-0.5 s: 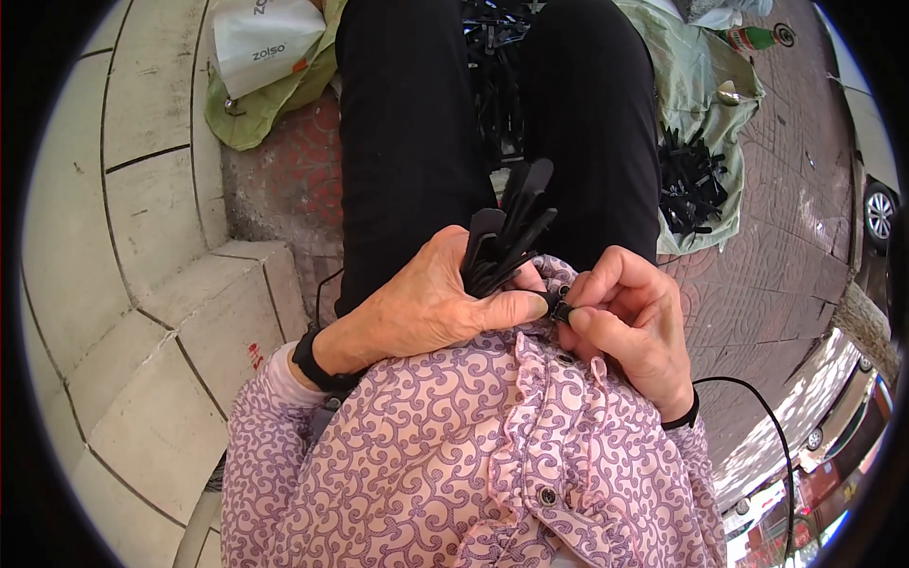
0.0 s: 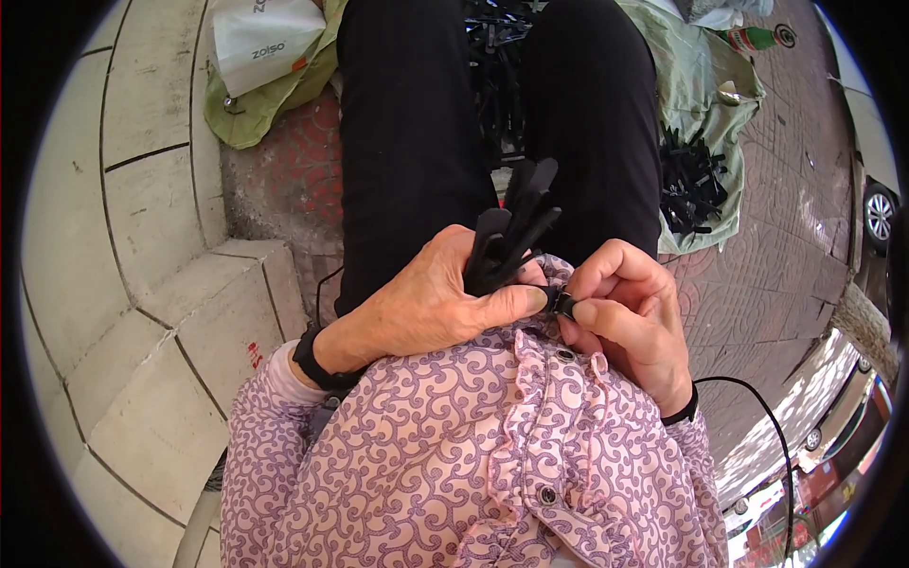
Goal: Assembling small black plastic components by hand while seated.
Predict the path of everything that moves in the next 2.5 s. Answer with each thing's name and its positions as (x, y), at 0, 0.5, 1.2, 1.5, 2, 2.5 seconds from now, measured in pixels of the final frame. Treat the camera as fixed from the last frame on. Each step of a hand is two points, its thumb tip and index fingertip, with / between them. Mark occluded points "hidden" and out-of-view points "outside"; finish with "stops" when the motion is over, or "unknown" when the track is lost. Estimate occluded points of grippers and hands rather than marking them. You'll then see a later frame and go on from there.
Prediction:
bunch of black plastic strips: (507, 237) (518, 253) (522, 260) (523, 260) (493, 282) (492, 296)
small black strap with buckle: (560, 301) (549, 299) (546, 300) (541, 303) (533, 327) (518, 327)
left hand: (545, 310)/(533, 303) (546, 326)/(531, 311) (539, 337)/(529, 310) (538, 339)/(531, 312) (516, 360)/(521, 324) (517, 354)/(517, 318)
right hand: (582, 305)/(588, 294) (570, 300)/(567, 288) (564, 298)/(561, 288) (559, 299)/(557, 285) (535, 331)/(536, 305) (522, 341)/(530, 307)

